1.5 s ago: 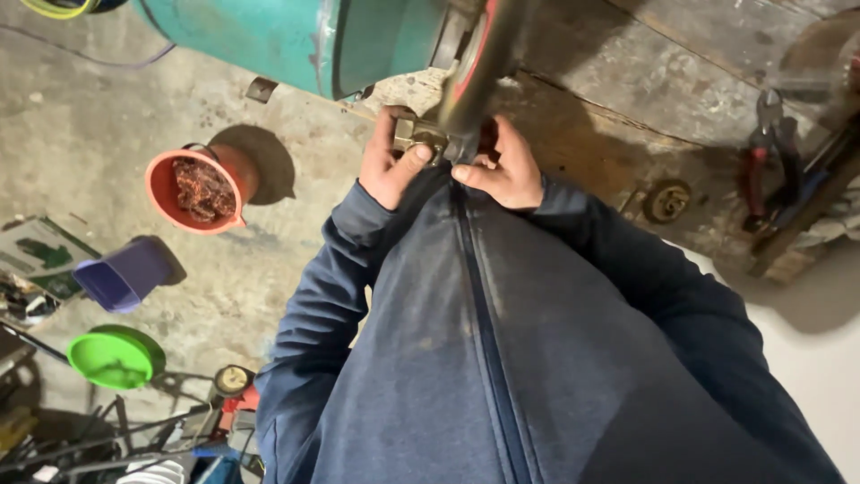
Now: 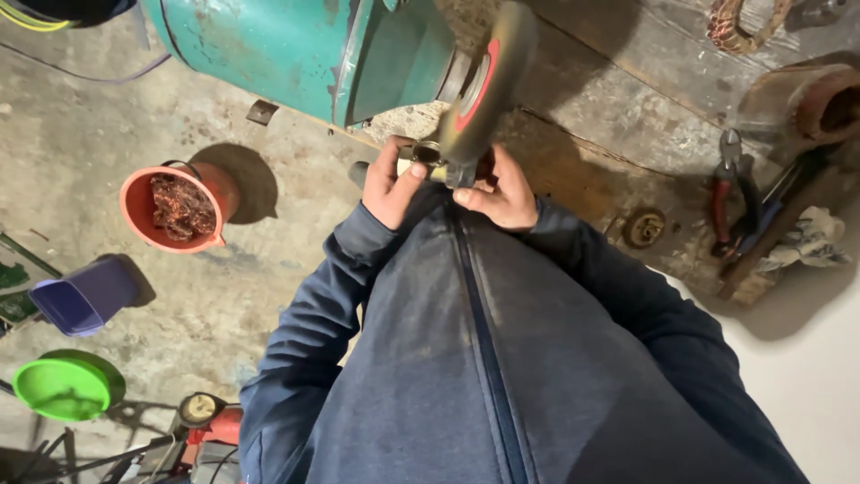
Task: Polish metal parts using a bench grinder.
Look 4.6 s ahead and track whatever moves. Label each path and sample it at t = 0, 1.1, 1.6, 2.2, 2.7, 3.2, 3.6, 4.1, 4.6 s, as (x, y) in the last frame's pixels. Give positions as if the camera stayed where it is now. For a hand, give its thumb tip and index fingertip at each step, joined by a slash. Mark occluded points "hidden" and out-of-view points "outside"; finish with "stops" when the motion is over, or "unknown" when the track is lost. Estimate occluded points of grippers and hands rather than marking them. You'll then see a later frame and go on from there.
brass pipe fitting with dark nut: (438, 164) (436, 155) (432, 162) (429, 161) (430, 164) (424, 170) stops
left hand: (422, 166)/(423, 152) (416, 131)/(427, 143) (424, 155)/(424, 139) (422, 130)/(425, 139) (415, 150)/(412, 145) (401, 153)/(400, 147) (401, 157)/(400, 151) (401, 158)/(400, 153) (406, 153)/(401, 146)
right hand: (460, 194)/(461, 144) (454, 186)/(459, 138) (455, 194)/(453, 156) (447, 192)/(459, 138) (443, 191)/(442, 153) (440, 191)/(441, 169) (445, 182)/(439, 179) (445, 181)/(436, 187) (443, 188)/(439, 170)

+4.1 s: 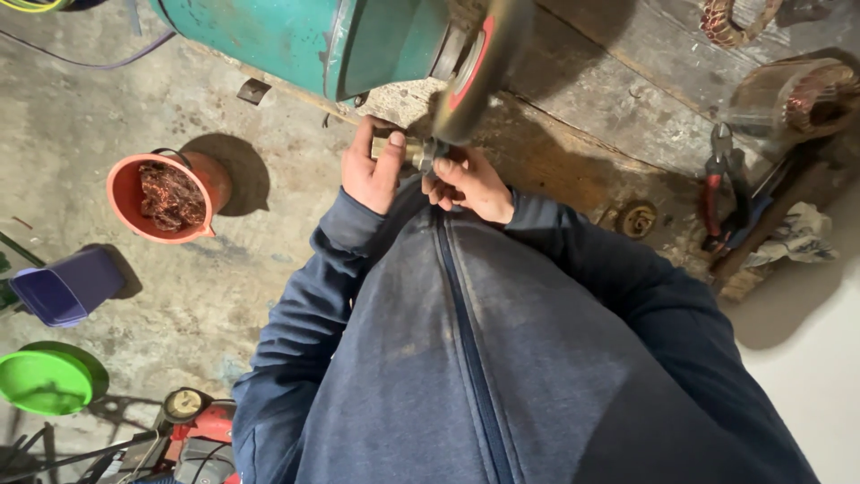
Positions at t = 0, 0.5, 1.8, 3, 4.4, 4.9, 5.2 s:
right hand: (441, 163)/(432, 169) (439, 170)/(435, 152) (426, 189)/(418, 150) (437, 162)/(428, 172) (433, 177)/(438, 166) (433, 170)/(434, 175) (437, 161)/(433, 172)

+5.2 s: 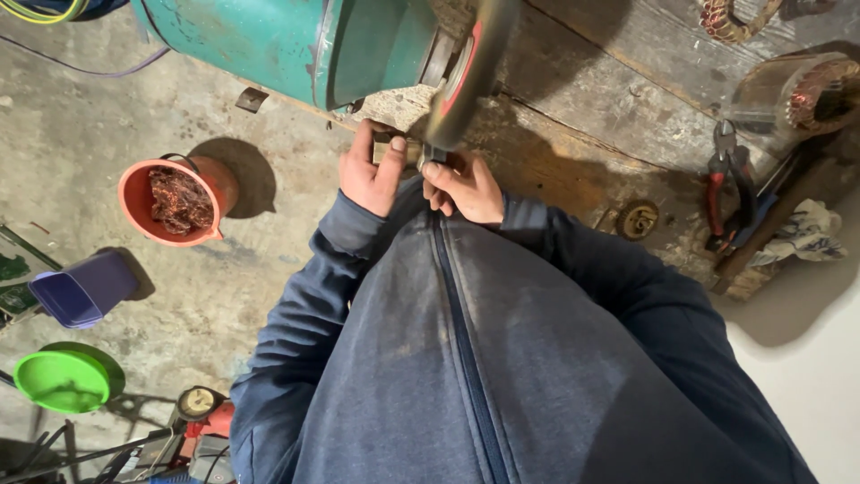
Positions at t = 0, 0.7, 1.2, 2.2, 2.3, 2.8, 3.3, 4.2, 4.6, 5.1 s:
right hand: (430, 166)/(427, 177) (424, 184)/(418, 150) (426, 180)/(431, 171) (435, 162)/(422, 169) (435, 172)/(420, 168) (431, 178)/(427, 166) (433, 171)/(428, 172) (428, 183)/(425, 172) (428, 176)/(428, 178) (430, 166)/(427, 171)

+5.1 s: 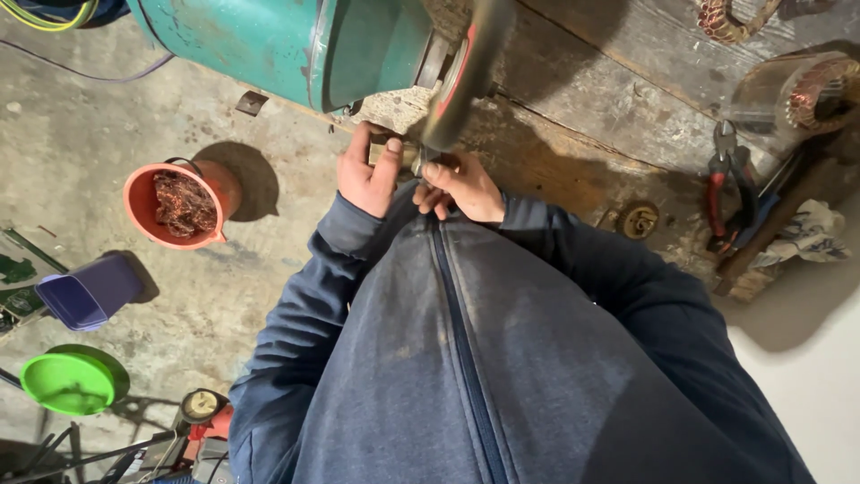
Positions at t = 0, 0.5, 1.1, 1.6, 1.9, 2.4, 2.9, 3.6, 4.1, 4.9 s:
right hand: (427, 168)/(424, 173) (424, 180)/(421, 178) (428, 163)/(426, 171) (419, 187)/(422, 180) (423, 183)/(423, 170) (424, 170)/(424, 176) (431, 158)/(425, 175) (425, 180)/(425, 179) (428, 165)/(425, 178) (415, 198)/(400, 158)

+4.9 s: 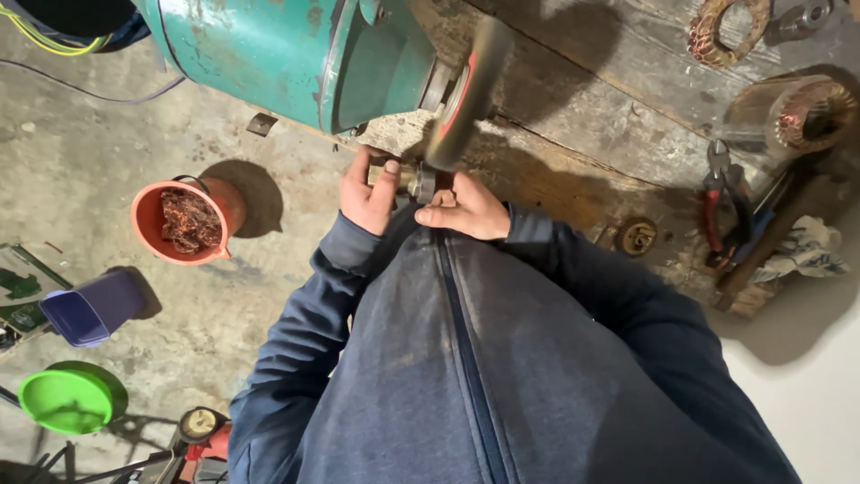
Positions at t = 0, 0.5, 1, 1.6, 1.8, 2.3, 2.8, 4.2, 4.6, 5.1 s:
brass pipe fitting with dark nut: (407, 179) (412, 177) (412, 175) (410, 184) (412, 183) (416, 176) (411, 174) (411, 174) (413, 175) (403, 211)
left hand: (391, 163)/(392, 155) (394, 162)/(394, 157) (393, 159)/(393, 154) (393, 170)/(385, 161) (393, 167)/(391, 164) (397, 160)/(395, 157) (393, 159)/(391, 155) (393, 159)/(389, 154) (394, 160)/(390, 155) (386, 200)/(391, 197)
right hand: (420, 216)/(405, 177) (430, 197)/(424, 193) (437, 180)/(426, 191) (430, 220)/(418, 206) (428, 210)/(426, 201) (436, 192)/(432, 203) (436, 184)/(426, 195) (438, 184)/(423, 189) (442, 180)/(425, 187) (433, 241)/(425, 192)

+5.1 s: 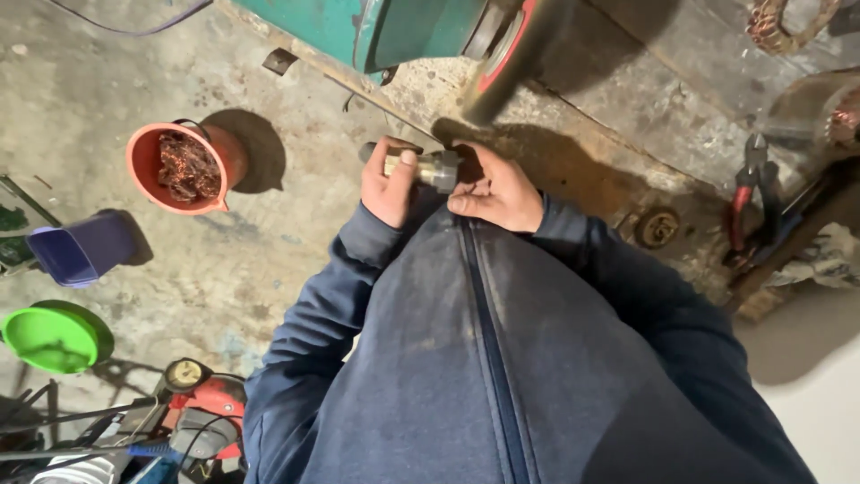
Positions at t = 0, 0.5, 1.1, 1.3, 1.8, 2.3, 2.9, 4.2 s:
brass pipe fitting with dark nut: (426, 168) (449, 190) (455, 197) (454, 188) (438, 178) (466, 180) (495, 152) (499, 144)
left hand: (410, 153)/(415, 152) (436, 185)/(430, 170) (431, 185)/(454, 157) (436, 197)/(451, 161) (450, 227)/(437, 204) (444, 199)/(445, 153) (465, 162)/(464, 135) (478, 150)/(453, 162)
right hand: (456, 203)/(451, 150) (473, 224)/(467, 167) (472, 240)/(455, 149) (473, 219)/(452, 159) (435, 208)/(430, 171) (467, 216)/(472, 147) (489, 174)/(511, 136) (511, 130)/(490, 138)

